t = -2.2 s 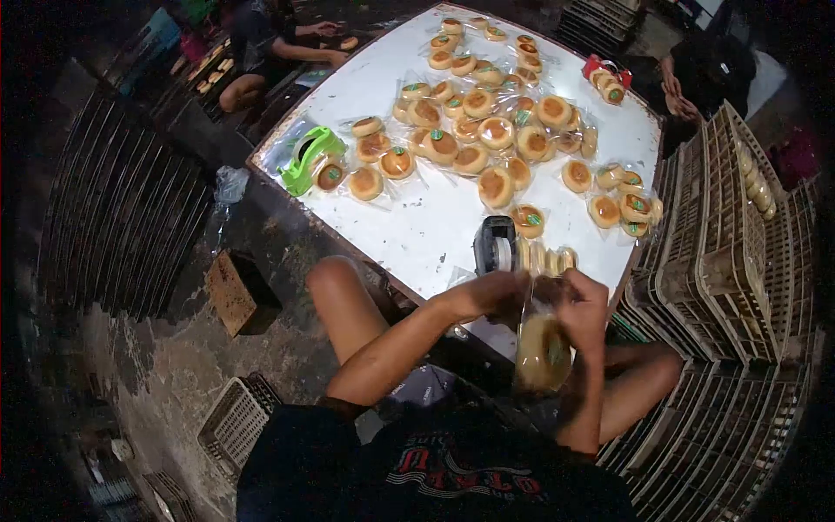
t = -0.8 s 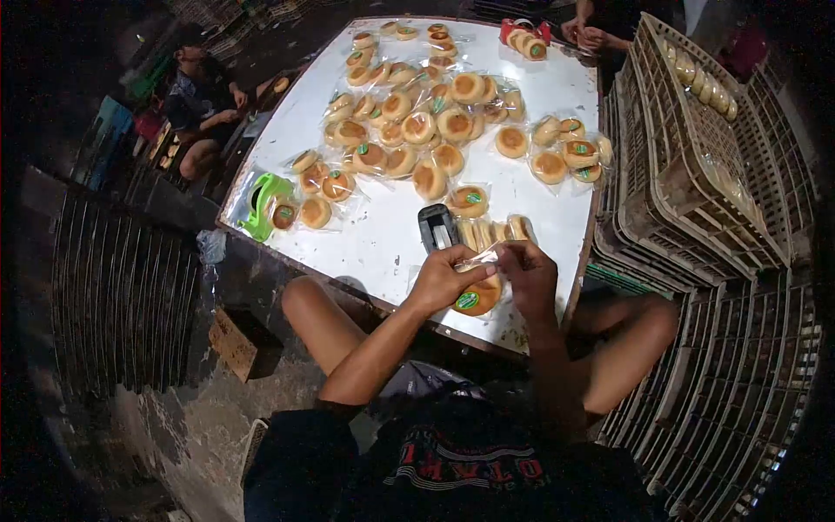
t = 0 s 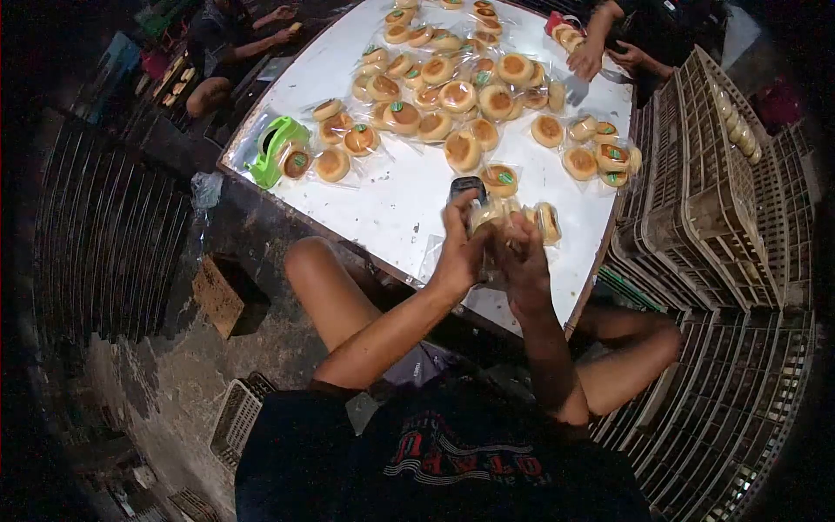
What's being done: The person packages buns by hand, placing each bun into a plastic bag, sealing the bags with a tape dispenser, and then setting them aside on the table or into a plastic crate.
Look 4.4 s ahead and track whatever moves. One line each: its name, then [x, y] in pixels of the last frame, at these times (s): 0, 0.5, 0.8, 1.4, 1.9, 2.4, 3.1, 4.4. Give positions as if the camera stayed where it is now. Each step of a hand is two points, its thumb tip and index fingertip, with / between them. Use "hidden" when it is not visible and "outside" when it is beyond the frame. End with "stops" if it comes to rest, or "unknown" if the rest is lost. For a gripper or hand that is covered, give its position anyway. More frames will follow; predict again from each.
bagged bun with green sticker: [491, 235] [456, 206] [469, 209] [506, 262] [563, 216] stops
bagged bun with green sticker: [462, 151] [462, 151] [462, 151] [462, 151] [458, 144] [548, 223] [482, 250] [515, 280]
left hand: [489, 222]/[482, 202] [459, 202]/[457, 190] [477, 225]/[471, 195] [502, 224]/[526, 239] [484, 161]/[458, 133] [532, 173]/[540, 176] [474, 200]/[490, 203] [522, 237]/[521, 242]
right hand: [497, 238]/[501, 222] [478, 252]/[475, 248] [509, 273]/[511, 274] [519, 266]/[534, 237] [561, 223]/[579, 211] [542, 225]/[569, 202] [528, 220]/[538, 211] [538, 240]/[543, 247]

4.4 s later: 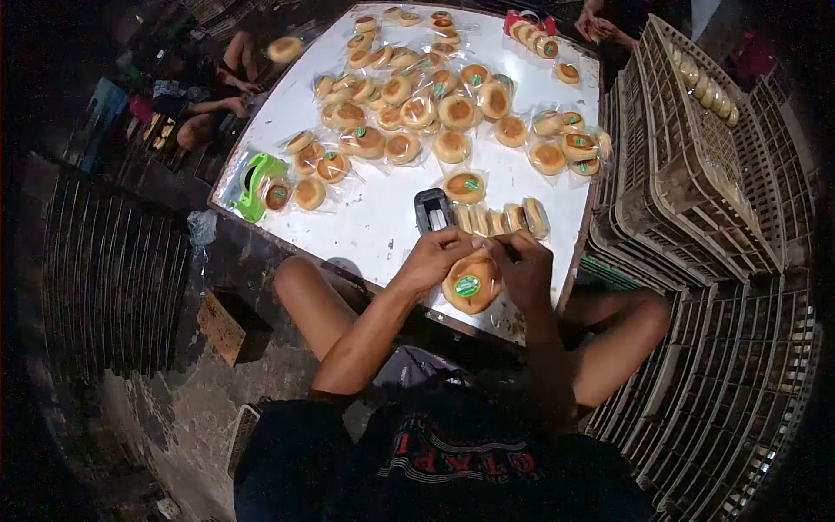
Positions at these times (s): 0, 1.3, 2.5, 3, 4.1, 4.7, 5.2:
bagged bun with green sticker: [471, 283] [412, 229] [550, 211] stops
bagged bun with green sticker: [465, 187] [465, 187] [474, 185] [524, 202] [443, 262] [459, 273] [462, 274]
left hand: [474, 241]/[476, 246] [408, 238]/[411, 212] [494, 197]/[468, 181] [527, 218]/[544, 155] [425, 222]/[437, 206] [464, 249]/[465, 249] [463, 237]/[466, 243]
right hand: [489, 241]/[498, 247] [472, 281]/[478, 282] [540, 215]/[558, 201] [554, 195]/[536, 191] [454, 235]/[456, 222] [484, 226]/[483, 222] [475, 238]/[484, 247]

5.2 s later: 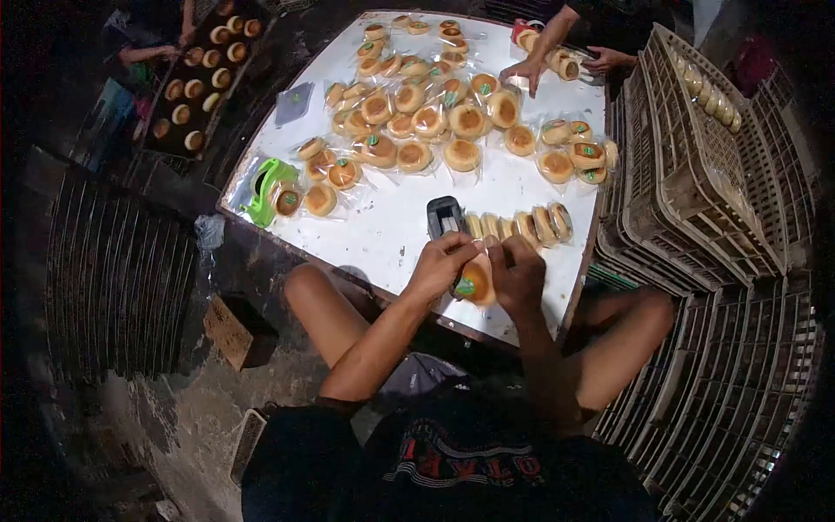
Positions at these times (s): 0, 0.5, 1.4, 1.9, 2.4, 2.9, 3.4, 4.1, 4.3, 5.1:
bagged bun with green sticker: [475, 281] [466, 243] [452, 245] [473, 274] [582, 214] hidden hidden hidden hidden hidden
row of bagged buns: [524, 228] [524, 228] [524, 228] [524, 228] [524, 228] [546, 228] [547, 234] [774, 123] [764, 105] hidden
left hand: [477, 244]/[480, 250] [450, 233]/[465, 229] [455, 259]/[455, 223] [463, 250]/[483, 252] [492, 233]/[501, 239] [542, 209]/[514, 211] [533, 210]/[522, 221] [759, 131]/[740, 77] [761, 112]/[746, 81] [357, 141]/[368, 140]
right hand: [489, 245]/[498, 254] [463, 244]/[479, 235] [478, 279]/[483, 274] [473, 287]/[489, 242] [566, 212]/[585, 199] [559, 224]/[590, 206] [553, 236]/[590, 225] [768, 127]/[795, 137] [756, 100]/[774, 110] [711, 82]/[713, 75]

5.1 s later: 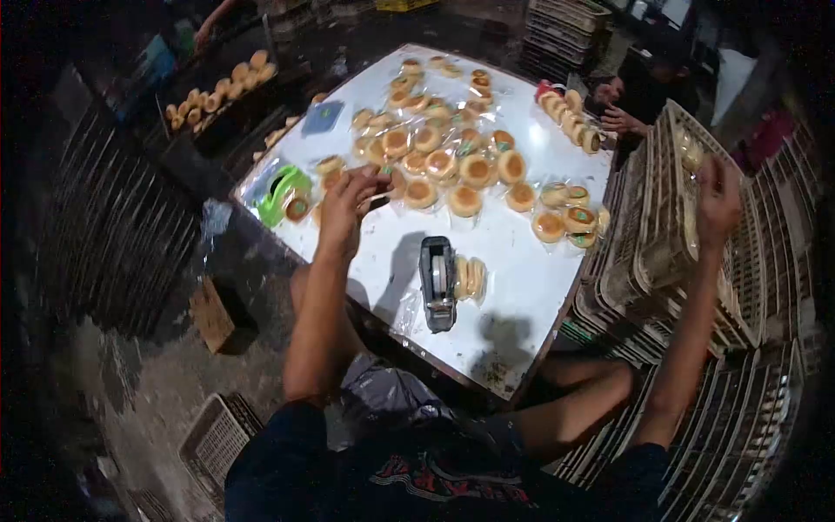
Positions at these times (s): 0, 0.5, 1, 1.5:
bagged bun with green sticker: [463, 201] [459, 206] [443, 274] [459, 285]
left hand: [374, 172]/[383, 173] [420, 229]/[398, 190] [439, 274]/[443, 255] [451, 272]/[462, 264]
right hand: [697, 162]/[701, 155] [463, 195]/[466, 194] [444, 230]/[457, 218] [479, 259]/[480, 250]

